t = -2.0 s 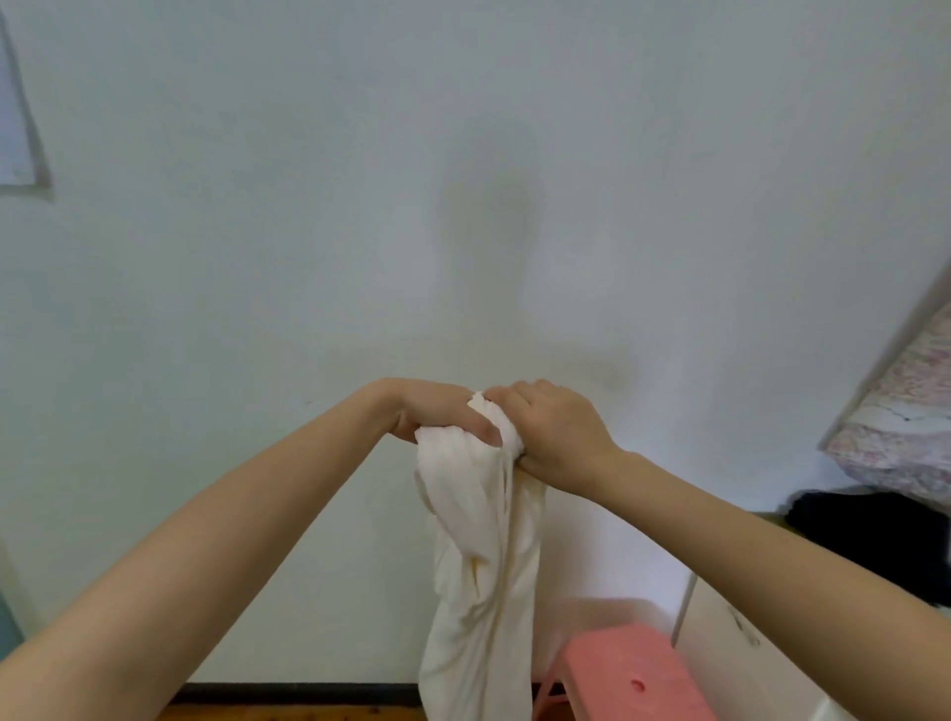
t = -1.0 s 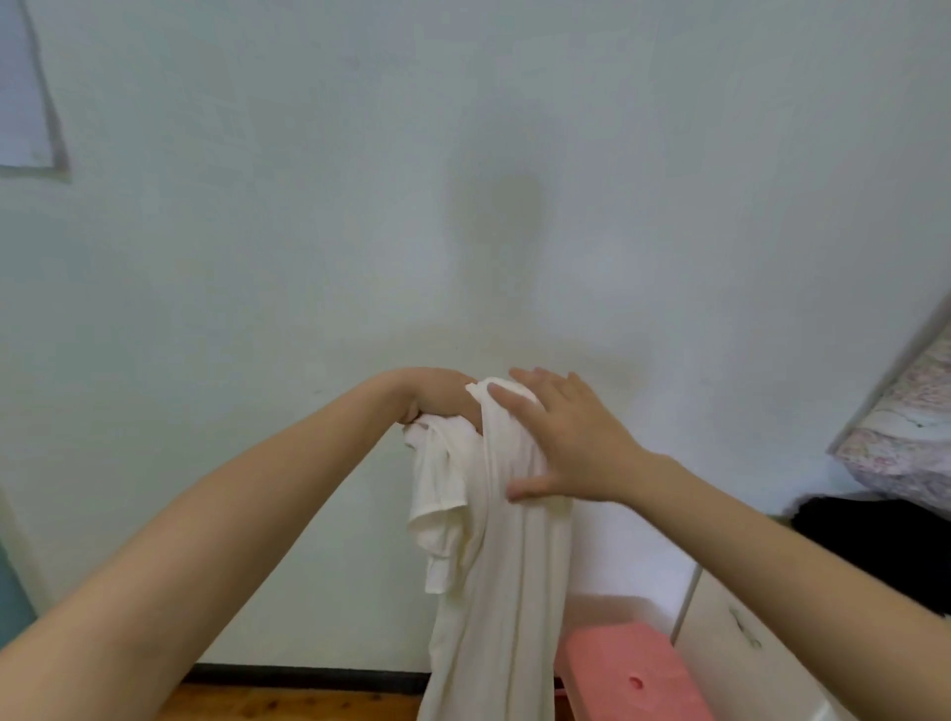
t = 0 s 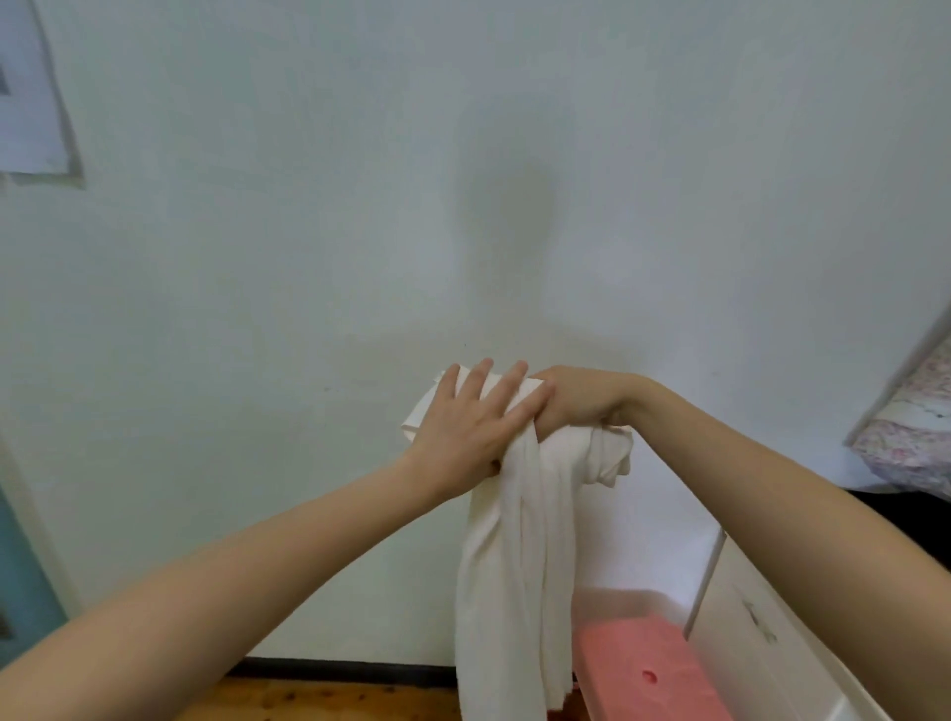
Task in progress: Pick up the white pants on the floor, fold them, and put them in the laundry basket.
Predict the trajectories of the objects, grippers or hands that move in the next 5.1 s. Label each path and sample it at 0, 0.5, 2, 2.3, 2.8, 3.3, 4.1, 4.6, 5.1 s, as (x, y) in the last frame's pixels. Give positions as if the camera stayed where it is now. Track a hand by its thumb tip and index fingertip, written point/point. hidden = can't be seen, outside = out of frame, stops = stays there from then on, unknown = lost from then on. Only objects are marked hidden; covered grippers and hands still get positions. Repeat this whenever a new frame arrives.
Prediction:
cream-white pants: (520, 520) (500, 532) (518, 496) (508, 486) (499, 517) (502, 477) (492, 514) (481, 545) (453, 671)
left hand: (493, 454)/(534, 382) (500, 439)/(491, 420) (506, 441)/(494, 395) (512, 439)/(520, 429) (524, 510)/(518, 386) (498, 450)/(500, 411) (443, 454)/(507, 473) (452, 496)/(481, 513) (443, 705)/(466, 590)
right hand: (522, 444)/(512, 428) (503, 458)/(507, 356) (513, 469)/(509, 366) (530, 451)/(501, 384) (506, 454)/(510, 419) (512, 456)/(490, 411) (496, 536)/(515, 494) (494, 586)/(490, 535) (433, 673)/(441, 643)

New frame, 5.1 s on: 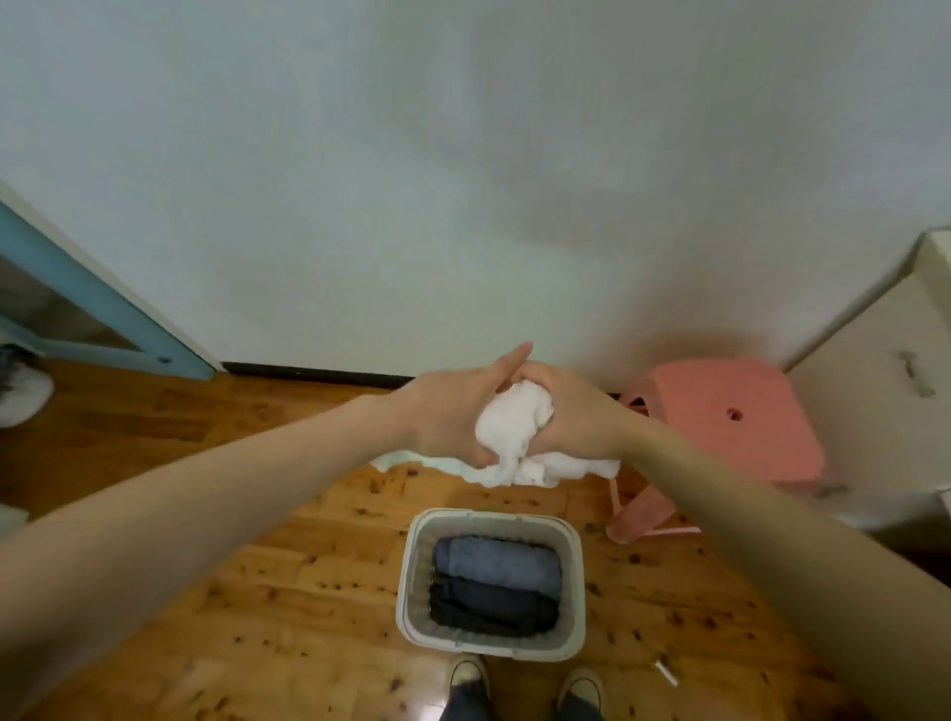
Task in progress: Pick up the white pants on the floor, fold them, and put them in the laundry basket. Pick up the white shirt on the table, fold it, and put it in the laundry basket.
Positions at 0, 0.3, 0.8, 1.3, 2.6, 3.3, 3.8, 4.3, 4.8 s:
cream-white pants: (511, 431) (489, 500) (481, 557) (481, 565) (479, 543) hidden hidden hidden hidden
left hand: (499, 462)/(531, 338) (476, 507)/(489, 431) (440, 574)/(462, 545) (446, 595)/(467, 538) (515, 284)/(484, 222) outside unknown
right hand: (485, 435)/(497, 397) (489, 520)/(480, 462) (481, 561)/(479, 535) (488, 593)/(485, 541) (573, 289)/(612, 249) outside unknown

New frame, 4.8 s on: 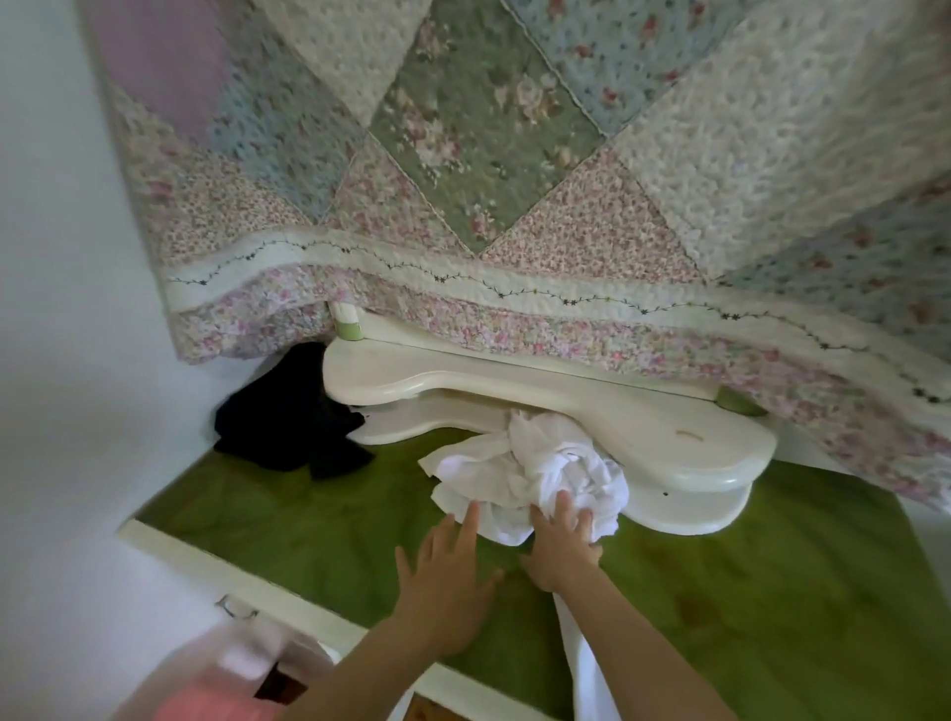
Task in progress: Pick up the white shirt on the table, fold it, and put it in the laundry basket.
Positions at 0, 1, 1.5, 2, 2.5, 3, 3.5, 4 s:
white long-sleeved shirt: (538, 476) outside hidden hidden hidden hidden hidden hidden
left hand: (503, 560)/(471, 492) outside unknown
right hand: (529, 548)/(533, 498) outside unknown

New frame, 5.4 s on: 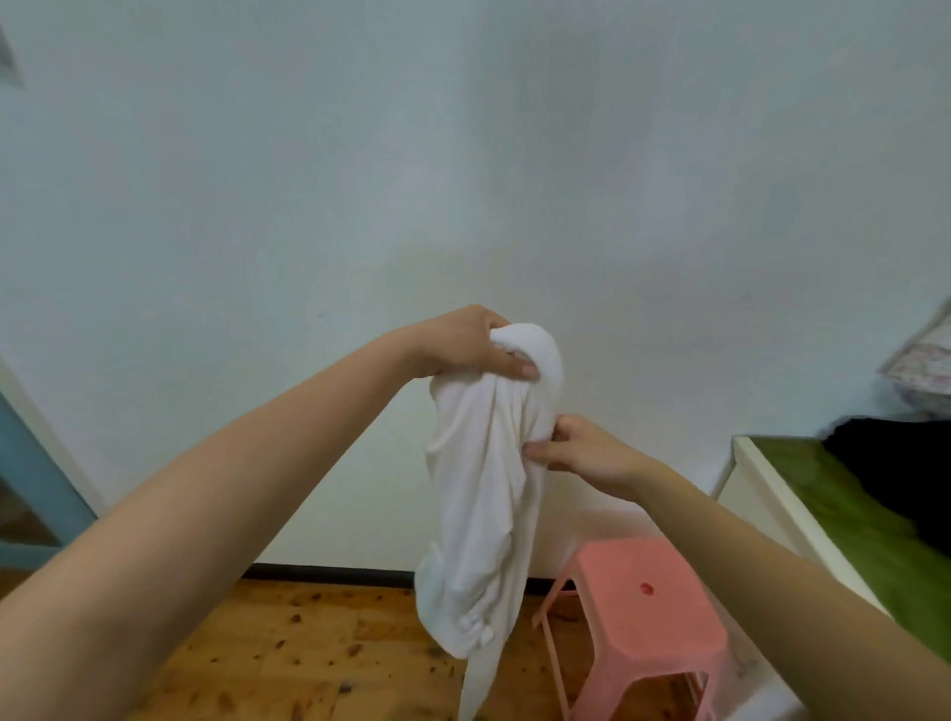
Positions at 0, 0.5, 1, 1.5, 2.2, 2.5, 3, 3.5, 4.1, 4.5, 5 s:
white long-sleeved shirt: (487, 483) (486, 448) (476, 510) (491, 504) (464, 545) (481, 522) (480, 517) (485, 524) (494, 505) (497, 500) (475, 484)
left hand: (537, 376)/(516, 366) (537, 307)/(529, 327) (512, 337)/(469, 328) (511, 432)/(515, 373) (515, 432)/(494, 428) (501, 471)/(482, 361) (502, 464)/(482, 416) (511, 425)/(510, 428) (502, 500)/(500, 363) (500, 474)/(501, 394) (485, 446)/(485, 430)
right hand: (523, 451)/(511, 442) (488, 392)/(472, 386) (498, 384)/(490, 396) (509, 373)/(509, 394) (482, 461)/(496, 397) (479, 419)/(496, 408) (491, 382)/(501, 419) (491, 476)/(480, 367) (491, 443)/(497, 394) (474, 426)/(493, 442) (491, 492)/(469, 379)

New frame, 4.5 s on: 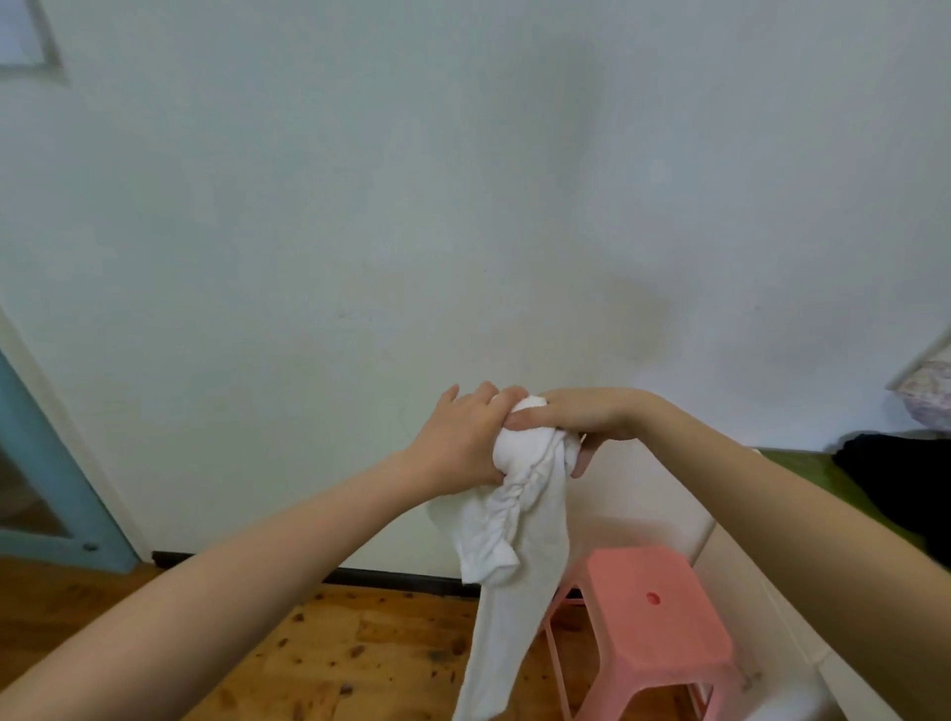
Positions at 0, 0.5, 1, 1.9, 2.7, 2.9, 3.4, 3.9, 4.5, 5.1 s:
white long-sleeved shirt: (520, 498) (500, 482) (503, 477) (514, 456) (538, 485) (528, 496) (493, 472) (513, 495) (513, 592) (510, 711)
left hand: (523, 473)/(524, 395) (510, 445)/(508, 430) (516, 481)/(524, 363) (504, 452)/(516, 417) (549, 507)/(541, 397) (531, 510)/(536, 395) (513, 455)/(510, 433) (517, 525)/(511, 440) (506, 627)/(520, 512) outside/(491, 650)
right hand: (500, 425)/(516, 442) (514, 489)/(497, 379) (512, 463)/(514, 379) (510, 511)/(524, 367) (512, 478)/(529, 410) (498, 459)/(499, 423) (508, 526)/(505, 415) (533, 535)/(523, 531) (502, 615)/(510, 540) outside/(525, 695)

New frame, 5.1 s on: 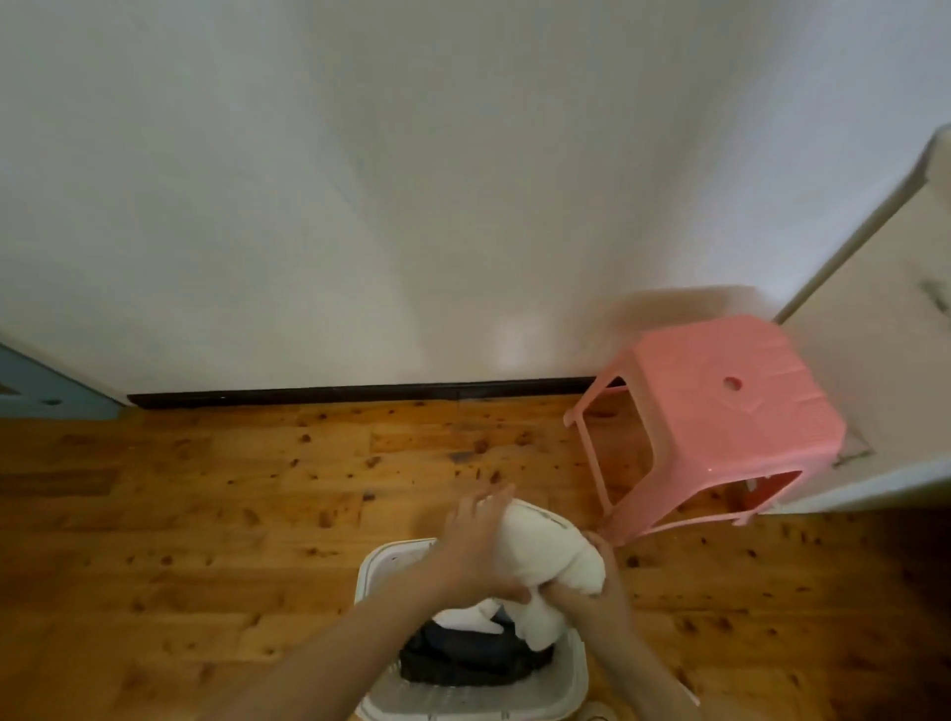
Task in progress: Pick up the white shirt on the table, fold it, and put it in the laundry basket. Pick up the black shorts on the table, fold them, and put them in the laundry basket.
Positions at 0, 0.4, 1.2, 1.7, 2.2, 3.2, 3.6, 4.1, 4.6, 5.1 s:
white long-sleeved shirt: (544, 562) (532, 588) (531, 595) (529, 597) (529, 597) hidden hidden hidden hidden hidden
left hand: (533, 595)/(510, 482) (514, 601)/(515, 578) (530, 616)/(544, 578) (507, 578)/(522, 564) (620, 404)/(595, 359) unknown
right hand: (538, 595)/(564, 531) (517, 607)/(555, 602) (529, 622)/(550, 602) (518, 641)/(527, 606) (633, 431)/(673, 391) unknown

